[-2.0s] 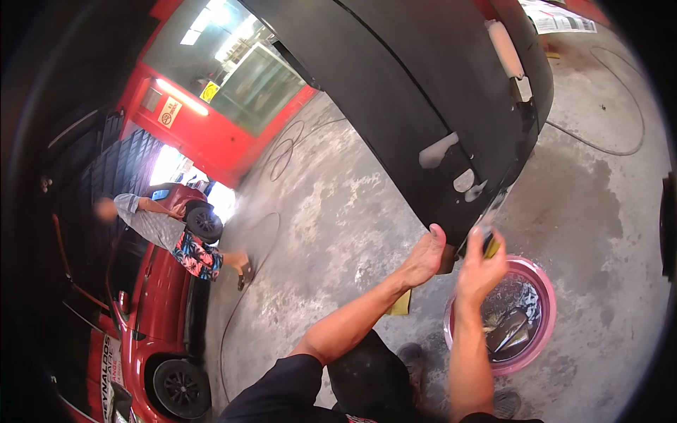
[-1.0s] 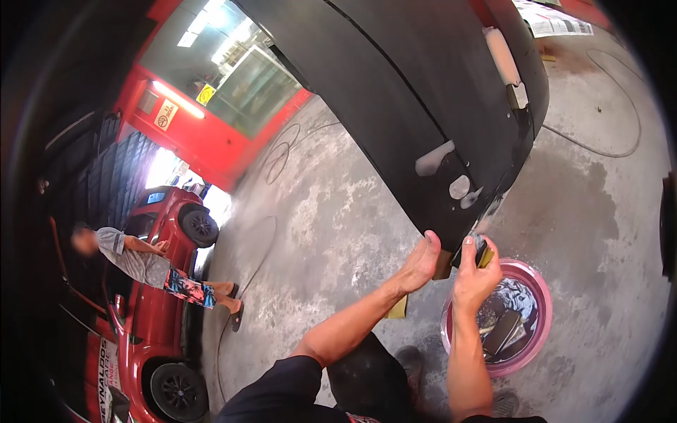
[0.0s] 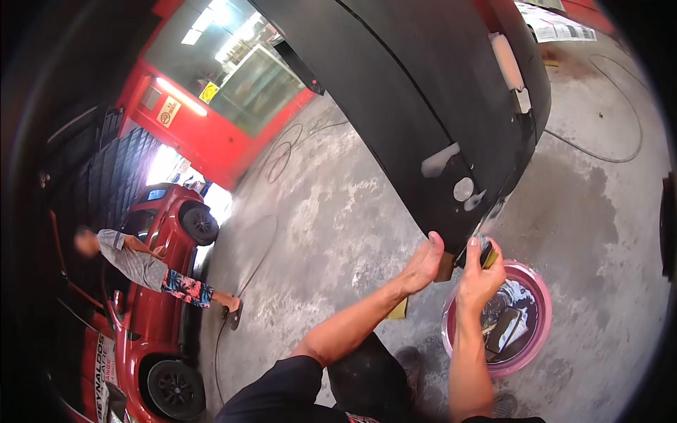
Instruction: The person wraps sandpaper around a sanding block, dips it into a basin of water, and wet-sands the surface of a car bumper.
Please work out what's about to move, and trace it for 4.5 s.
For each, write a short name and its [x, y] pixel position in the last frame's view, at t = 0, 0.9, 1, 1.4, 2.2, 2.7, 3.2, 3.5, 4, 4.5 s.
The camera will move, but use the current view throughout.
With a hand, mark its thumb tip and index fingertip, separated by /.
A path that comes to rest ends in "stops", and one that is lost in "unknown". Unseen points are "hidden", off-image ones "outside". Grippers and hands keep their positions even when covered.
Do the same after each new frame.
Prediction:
dark sanding block: [484, 251] [501, 231] [493, 242] [502, 230] [500, 228] [502, 229] [505, 228] [504, 230] [506, 228] [501, 232]
yellow-backed sandpaper sheet: [491, 257] [508, 237] [499, 248] [509, 238] [508, 235] [510, 235] [511, 234] [511, 236] stops
left hand: [446, 237]/[449, 249] [439, 235]/[450, 259] [438, 233]/[448, 260] [441, 240]/[444, 254] [452, 267]/[443, 258] [454, 258]/[445, 255] [440, 239]/[446, 259] [440, 235]/[446, 262] [439, 236]/[435, 267] [438, 233]/[435, 263]

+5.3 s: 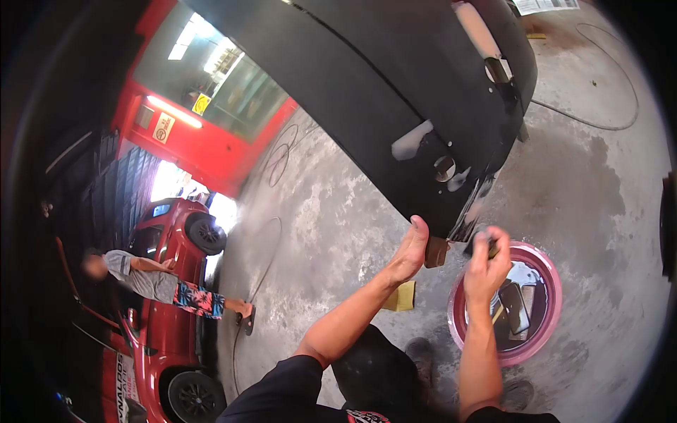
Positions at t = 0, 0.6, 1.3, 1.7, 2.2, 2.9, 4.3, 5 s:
dark sanding block: [486, 245] [492, 231] [489, 231] [498, 233] [521, 233] [490, 241] [529, 243] [474, 249]
yellow-backed sandpaper sheet: [493, 251] [493, 225] [490, 226] [500, 229] [526, 232] [485, 247] [454, 235] [466, 249]
left hand: [436, 227]/[448, 240] [435, 231]/[454, 234] [430, 218]/[443, 243] [418, 220]/[448, 237] [428, 232]/[435, 236] [477, 278]/[475, 257] [435, 229]/[446, 206] [458, 244]/[470, 210]
right hand: [484, 234]/[487, 229] [459, 237]/[512, 195] [460, 232]/[500, 198] [468, 237]/[504, 202] [508, 234]/[518, 224] [487, 236]/[489, 213] [530, 237]/[528, 210] [474, 263]/[487, 231]

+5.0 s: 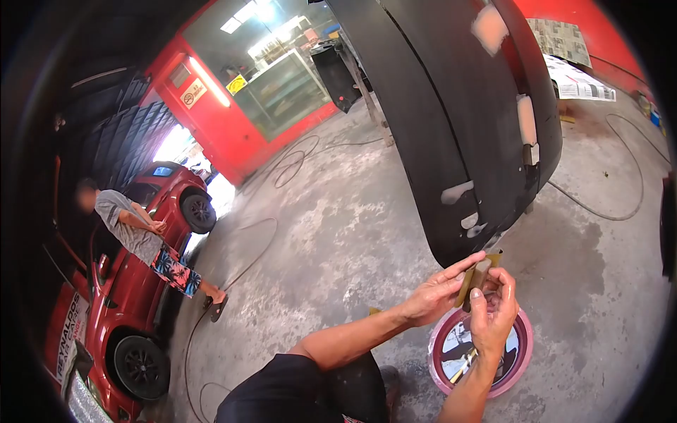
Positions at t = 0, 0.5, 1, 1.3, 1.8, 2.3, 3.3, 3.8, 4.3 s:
dark sanding block: [477, 282] [477, 285] [494, 338] [488, 300] [455, 186] [452, 200] [465, 188] [467, 188] [470, 200]
yellow-backed sandpaper sheet: [471, 281] [487, 286] [484, 253] [480, 231] [472, 190] [466, 204] [476, 191] [480, 187] [483, 199]
left hand: [466, 276]/[479, 254] [475, 288]/[476, 264] [434, 304]/[440, 297] [424, 232]/[442, 227] [436, 242]/[444, 235] [435, 235]/[446, 234] [437, 240]/[443, 244] [441, 250]/[447, 239] [436, 243]/[443, 242]
right hand: [474, 293]/[490, 271] [472, 302]/[484, 280] [481, 327]/[484, 314] [477, 340]/[481, 329] [451, 205]/[460, 183] [446, 215]/[451, 194] [468, 207]/[467, 184] [467, 209]/[468, 186] [460, 209]/[470, 191]

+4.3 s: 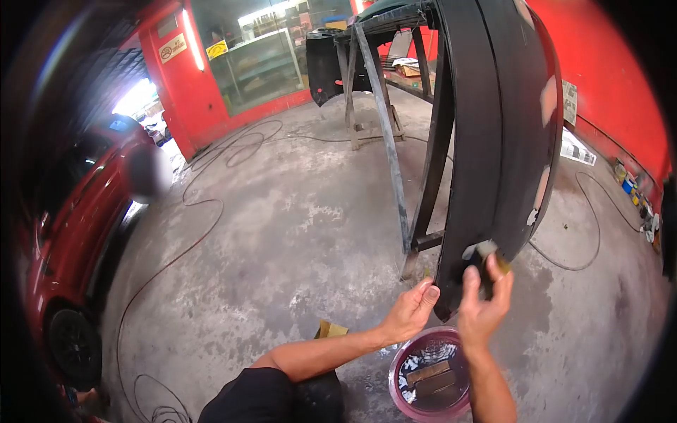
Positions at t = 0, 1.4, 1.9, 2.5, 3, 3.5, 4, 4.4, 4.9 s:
dark sanding block: [488, 262] [506, 247] [502, 250] [484, 255] [485, 248] [492, 250] [493, 254] [480, 253] [485, 248]
yellow-backed sandpaper sheet: [501, 264] [520, 247] [516, 251] [500, 259] [502, 254] [507, 256] [508, 259] [498, 258] [503, 254]
right hand: [475, 268]/[490, 253] [487, 256]/[501, 243] [484, 265]/[498, 250] [474, 264]/[491, 247] [476, 260]/[489, 243] [478, 261]/[493, 244] [471, 268]/[491, 252] [469, 269]/[481, 252] [471, 266]/[483, 248]

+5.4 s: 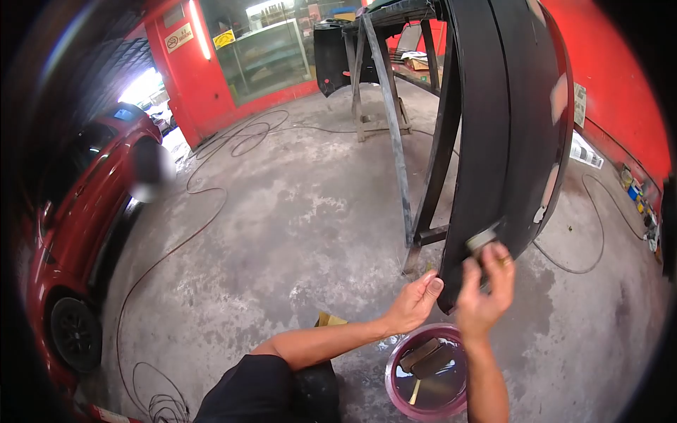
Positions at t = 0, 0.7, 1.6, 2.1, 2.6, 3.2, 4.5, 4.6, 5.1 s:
dark sanding block: [482, 249] [474, 266] [505, 237] [505, 237] [504, 243] [558, 315] [551, 338] [549, 339] [544, 336]
yellow-backed sandpaper sheet: [500, 256] [489, 271] [520, 242] [520, 243] [520, 249] [564, 325] [554, 336] [552, 337] [547, 334]
left hand: [437, 282]/[435, 287] [440, 284]/[435, 289] [442, 286]/[442, 281] [441, 287]/[440, 276] [441, 285]/[441, 280] [461, 269]/[423, 216] [433, 362]/[431, 360] [444, 366]/[438, 361] [500, 269]/[514, 257]
right hand: [473, 265]/[486, 247] [477, 266]/[492, 251] [484, 255]/[497, 240] [484, 257]/[497, 241] [481, 261]/[498, 246] [562, 313]/[568, 307] [560, 345]/[555, 335] [557, 346]/[553, 336] [552, 343]/[549, 333]

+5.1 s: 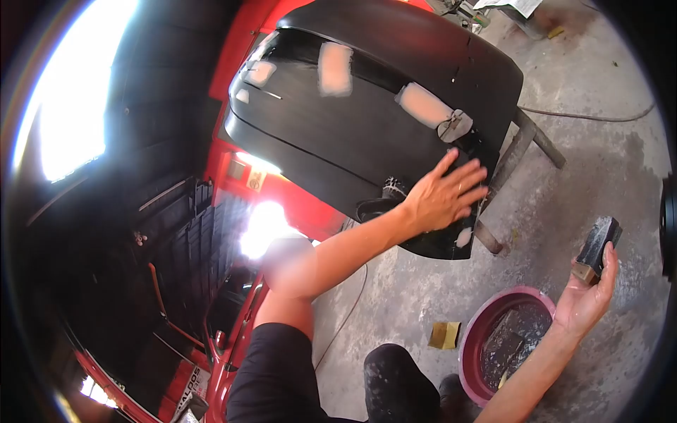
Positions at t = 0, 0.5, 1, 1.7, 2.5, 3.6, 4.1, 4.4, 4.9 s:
dark sanding block: [597, 249] [568, 242] [545, 242] [461, 240] [479, 203] [483, 170] [469, 157] [464, 160] [476, 167]
yellow-backed sandpaper sheet: [600, 243] [572, 237] [549, 238] [473, 244] [494, 206] [496, 171] [480, 158] [471, 159] [483, 166]
left hand: [472, 211]/[486, 187] [487, 216]/[498, 188] [450, 319]/[458, 303] [412, 265]/[438, 251] [448, 278]/[454, 259] [416, 272]/[441, 255] [413, 284]/[443, 265] [447, 275]/[450, 262] [453, 278]/[456, 278]
right hand: [613, 253]/[607, 239] [582, 236]/[578, 231] [552, 238]/[555, 229] [451, 246]/[460, 231] [471, 215]/[480, 199] [476, 187]/[482, 170] [474, 174]/[471, 150] [471, 179]/[457, 161] [482, 179]/[474, 158]

